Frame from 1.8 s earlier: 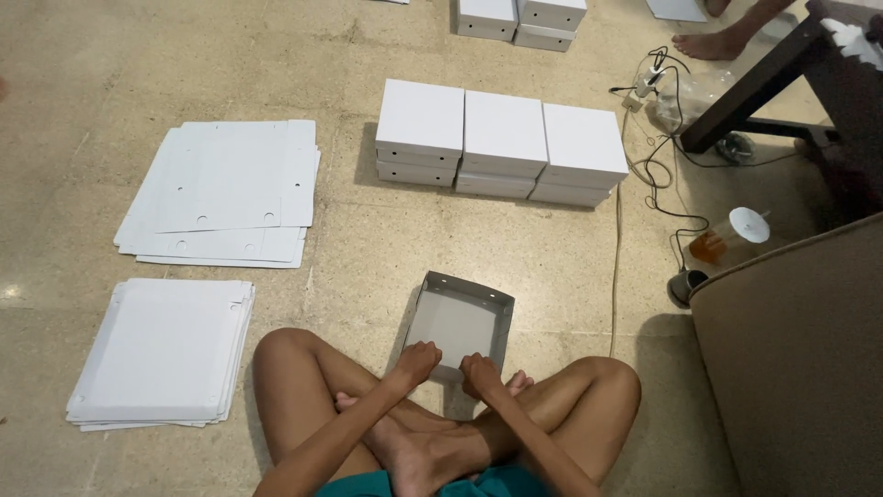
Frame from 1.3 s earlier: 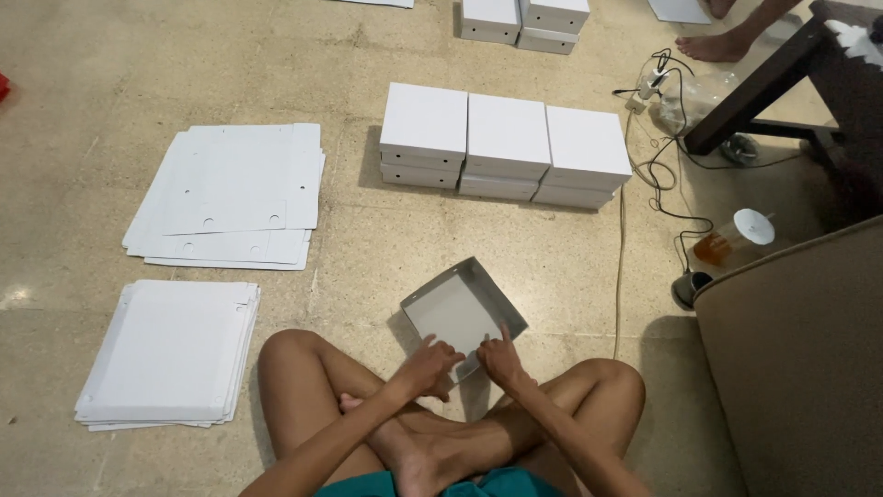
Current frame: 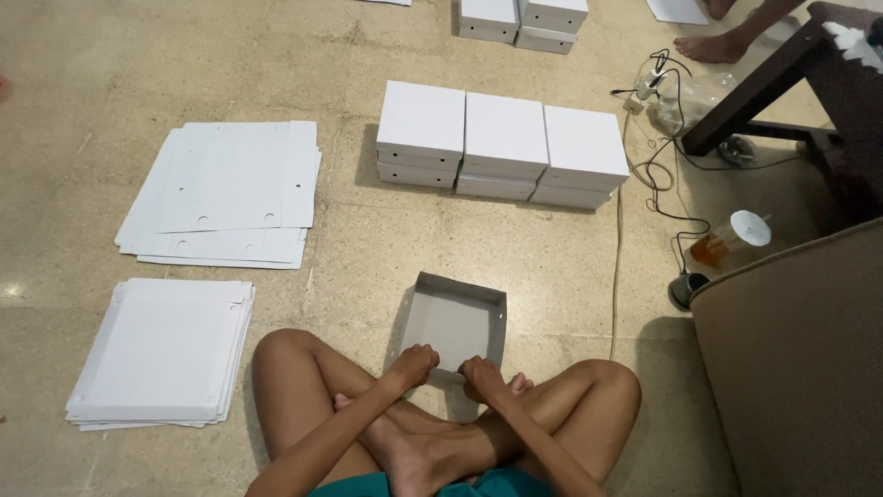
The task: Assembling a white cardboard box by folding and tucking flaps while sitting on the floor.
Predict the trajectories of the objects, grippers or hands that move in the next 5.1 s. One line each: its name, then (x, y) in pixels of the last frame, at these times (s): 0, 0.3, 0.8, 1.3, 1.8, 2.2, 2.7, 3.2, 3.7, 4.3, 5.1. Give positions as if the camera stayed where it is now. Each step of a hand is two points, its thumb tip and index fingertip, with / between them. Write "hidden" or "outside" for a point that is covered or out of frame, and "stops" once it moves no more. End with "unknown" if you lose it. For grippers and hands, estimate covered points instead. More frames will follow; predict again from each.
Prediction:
open cardboard box with grey interior: (455, 327) (455, 328) (456, 329) (452, 331) (466, 332) (461, 335) (456, 339) (456, 342) (456, 344) (455, 345) (453, 330)
left hand: (429, 365)/(432, 364) (427, 366)/(429, 366) (427, 363)/(430, 363) (426, 369)/(428, 370) (422, 376)/(442, 348) (429, 378)/(430, 380) (421, 378)/(426, 375) (418, 378)/(422, 376) (422, 385)/(427, 381) (422, 387)/(428, 381) (438, 377)/(432, 374)
right hand: (472, 377)/(469, 380) (462, 375)/(462, 371) (463, 376)/(463, 371) (461, 378)/(461, 376) (495, 352)/(480, 342) (504, 372)/(486, 374) (477, 381)/(476, 387) (475, 381)/(477, 389) (476, 394)/(469, 388) (475, 395)/(467, 387) (466, 383)/(471, 379)

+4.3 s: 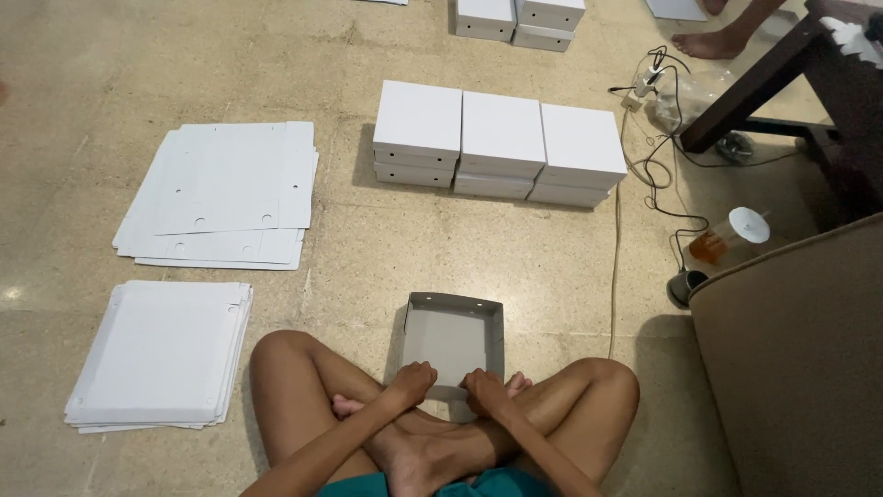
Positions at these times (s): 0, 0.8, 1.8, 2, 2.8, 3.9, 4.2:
left hand: (420, 386)/(426, 381) (436, 376)/(430, 374) (427, 378)/(429, 377) (423, 379)/(426, 378) (417, 379)/(423, 377) unknown
right hand: (473, 395)/(465, 387) (463, 383)/(468, 378) (460, 393)/(458, 391) (459, 394)/(456, 383) (468, 401)/(465, 391) (456, 386)/(455, 378) (454, 381)/(454, 375)

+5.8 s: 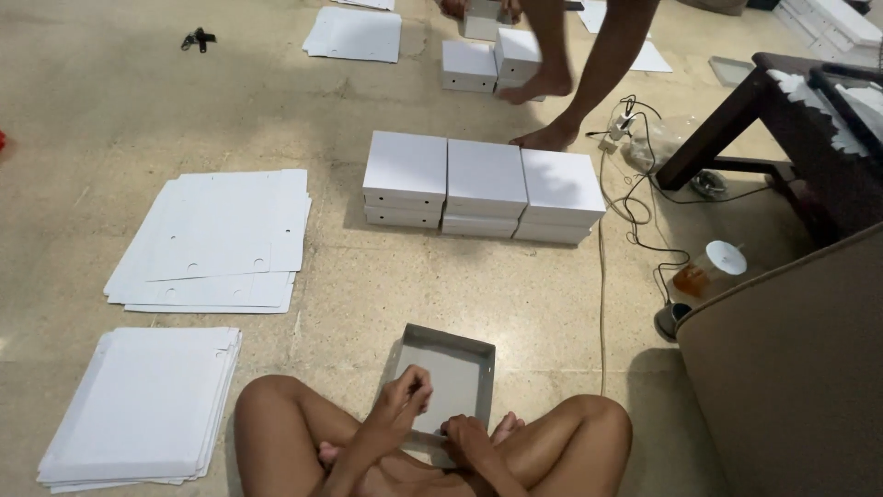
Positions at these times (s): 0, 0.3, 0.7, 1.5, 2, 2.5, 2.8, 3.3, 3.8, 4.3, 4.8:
left hand: (429, 391)/(431, 394) (396, 418)/(396, 422) (416, 441)/(419, 417) (411, 433)/(413, 433) (411, 432)/(413, 433) (410, 432)/(411, 433) (407, 434)/(409, 435) (407, 433)/(411, 432) (407, 432)/(411, 430) (407, 432)/(411, 432) (428, 468)/(444, 406)
right hand: (451, 442)/(448, 437) (454, 437)/(452, 440) (450, 442)/(450, 443) (452, 444)/(445, 441) (457, 449)/(449, 447) (466, 456)/(457, 447) (457, 456)/(456, 451) (448, 450)/(446, 444) (452, 453)/(449, 452) (458, 452)/(453, 447) (467, 404)/(467, 406)

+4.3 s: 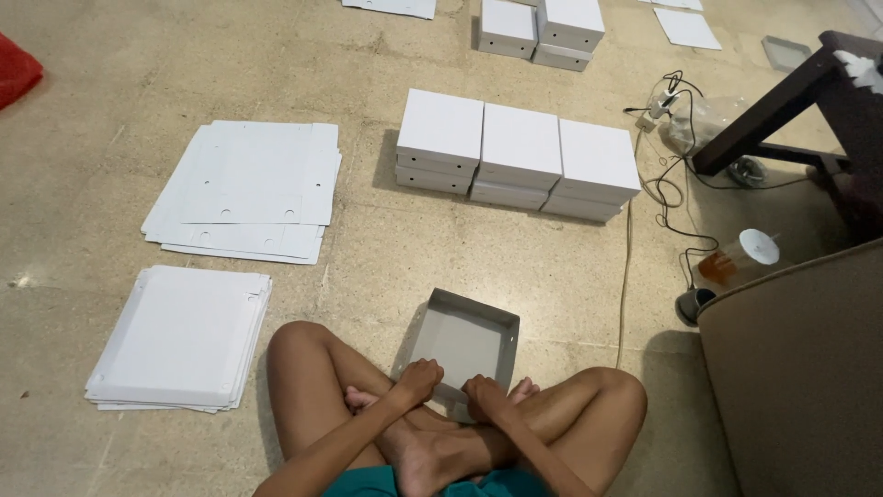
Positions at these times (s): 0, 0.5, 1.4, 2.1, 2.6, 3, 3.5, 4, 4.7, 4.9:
open cardboard box with grey interior: (462, 347) (453, 336) (452, 337) (456, 335) (452, 330) (456, 344) (464, 343) (465, 344) (464, 333) (465, 336)
left hand: (428, 382)/(432, 381) (451, 413)/(468, 358) (427, 373)/(429, 375) (443, 398)/(450, 376) (436, 378)/(431, 382) (439, 394)/(455, 367) (422, 374)/(426, 375) (427, 375)/(425, 378) (435, 381)/(450, 375) (439, 379)/(438, 378)
right hand: (476, 404)/(471, 399) (489, 359)/(489, 361) (466, 387)/(464, 387) (473, 372)/(474, 377) (454, 382)/(457, 381) (484, 367)/(485, 367) (475, 400)/(473, 401) (472, 402)/(468, 397) (492, 359)/(495, 363) (487, 389)/(477, 370)

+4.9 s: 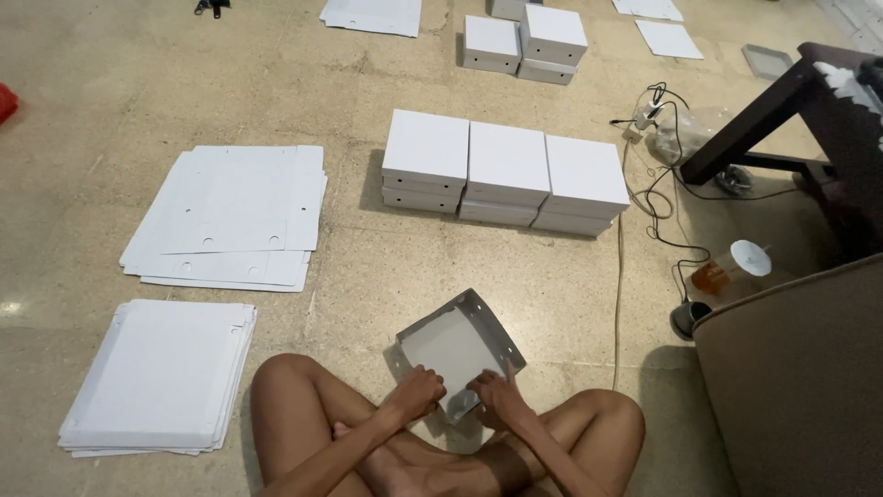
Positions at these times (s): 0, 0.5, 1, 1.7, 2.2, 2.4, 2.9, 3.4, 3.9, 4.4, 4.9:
open cardboard box with grey interior: (459, 353) (460, 350) (455, 351) (454, 355) (453, 353) (454, 352) (455, 351) (441, 344) (452, 351) stops
left hand: (433, 399)/(433, 398) (427, 388)/(426, 390) (423, 392)/(423, 395) (426, 393)/(418, 403) (424, 396)/(416, 403) (421, 400)/(417, 400) (422, 405)/(429, 386) (448, 405)/(455, 395) (412, 387)/(411, 394) (424, 401)/(425, 386) (413, 361)/(402, 336)
right hand: (483, 407)/(472, 387) (474, 407)/(473, 408) (472, 404)/(470, 405) (470, 411)/(465, 408) (462, 405)/(463, 403) (470, 409)/(459, 403) (462, 402)/(462, 396) (461, 416)/(467, 394) (465, 403)/(463, 402) (460, 403)/(455, 393) (479, 379)/(495, 357)

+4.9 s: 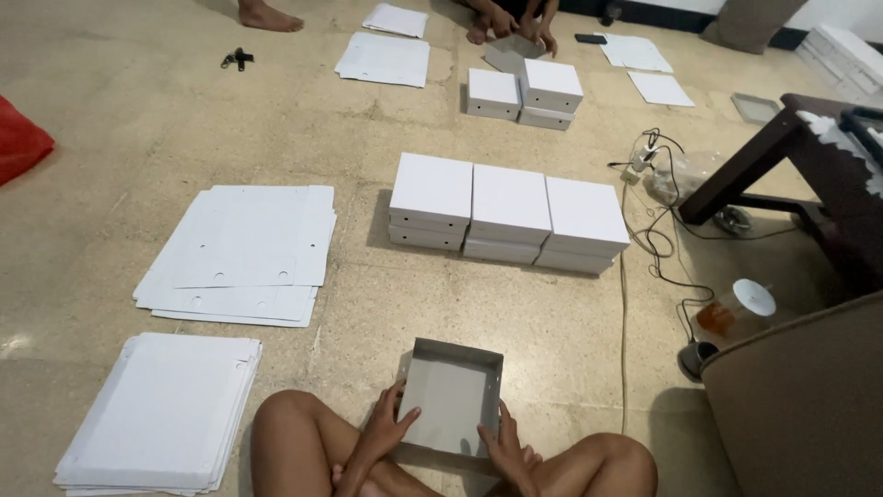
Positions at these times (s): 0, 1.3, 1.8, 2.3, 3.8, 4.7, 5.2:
open cardboard box with grey interior: (450, 402) (346, 259) (336, 254) (275, 234) stops
flat white cardboard lid blank: (160, 411) (160, 411) (160, 411) (160, 411) (100, 339) (48, 318) (337, 261)
left hand: (416, 407)/(404, 380) (328, 294)/(310, 277) (318, 293)/(291, 280) (345, 364)/(341, 361) (126, 390)/(78, 408) (77, 365)/(63, 365) (330, 339)/(341, 326)
right hand: (483, 426)/(500, 402) (403, 299)/(410, 282) (393, 295)/(404, 277) (240, 421)/(232, 415) (176, 322)/(187, 298) (169, 287)/(175, 288) (430, 260)/(412, 276)

